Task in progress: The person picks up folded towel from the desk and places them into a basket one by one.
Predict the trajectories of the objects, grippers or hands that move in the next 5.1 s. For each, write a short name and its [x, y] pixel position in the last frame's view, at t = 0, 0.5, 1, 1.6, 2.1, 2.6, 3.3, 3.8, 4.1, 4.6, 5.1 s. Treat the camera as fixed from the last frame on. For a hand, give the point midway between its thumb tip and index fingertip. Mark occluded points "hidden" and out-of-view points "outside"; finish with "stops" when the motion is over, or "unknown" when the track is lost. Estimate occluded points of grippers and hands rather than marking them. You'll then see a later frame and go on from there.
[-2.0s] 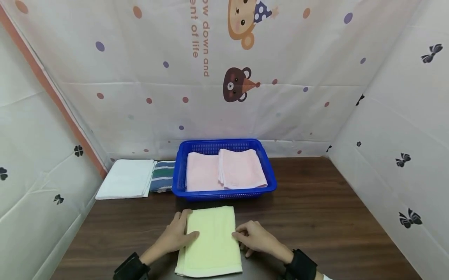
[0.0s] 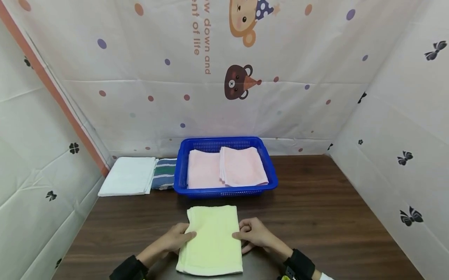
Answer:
folded yellow towel: [211, 240] [213, 196] [207, 161] [207, 164] stops
blue and green striped towel: [163, 173] [163, 173] [163, 173] [163, 173] [163, 173] [165, 174] [164, 189] [160, 214] [169, 227] [205, 234] [212, 233]
left hand: [197, 238] [193, 188] [191, 159] [193, 163] unknown
right hand: [235, 237] [237, 192] [225, 162] [226, 168] [229, 155] [251, 184] [254, 196] [249, 230] [233, 236] [226, 242] [227, 230]

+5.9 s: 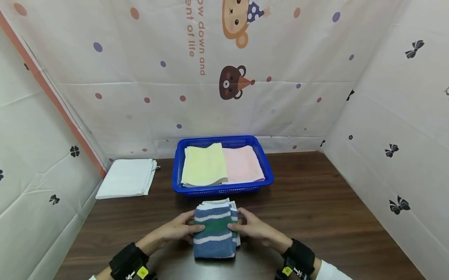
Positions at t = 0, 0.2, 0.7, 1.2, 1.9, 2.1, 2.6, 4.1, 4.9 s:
blue and green striped towel: [215, 229] [221, 229] [233, 177] [241, 153] [242, 161] stops
left hand: [207, 223] [211, 222] [220, 172] [229, 151] [231, 159] [230, 158] [213, 151] unknown
right hand: [231, 223] [234, 219] [249, 166] [252, 150] [256, 159] [257, 159] [263, 160] [277, 174] [254, 212]

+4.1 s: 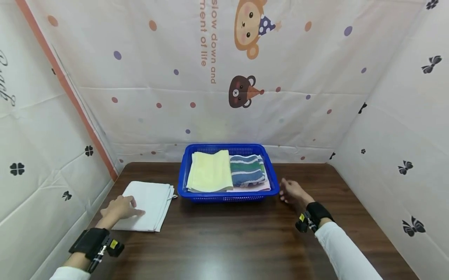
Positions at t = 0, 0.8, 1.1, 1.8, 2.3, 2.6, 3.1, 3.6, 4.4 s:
folded white towel: hidden hidden [187, 247] [221, 242] [222, 244] [222, 244] [221, 241] [219, 202] [213, 166]
right hand: [283, 184] [259, 221] [250, 235] [246, 249] [244, 243] [244, 239] [244, 236] unknown

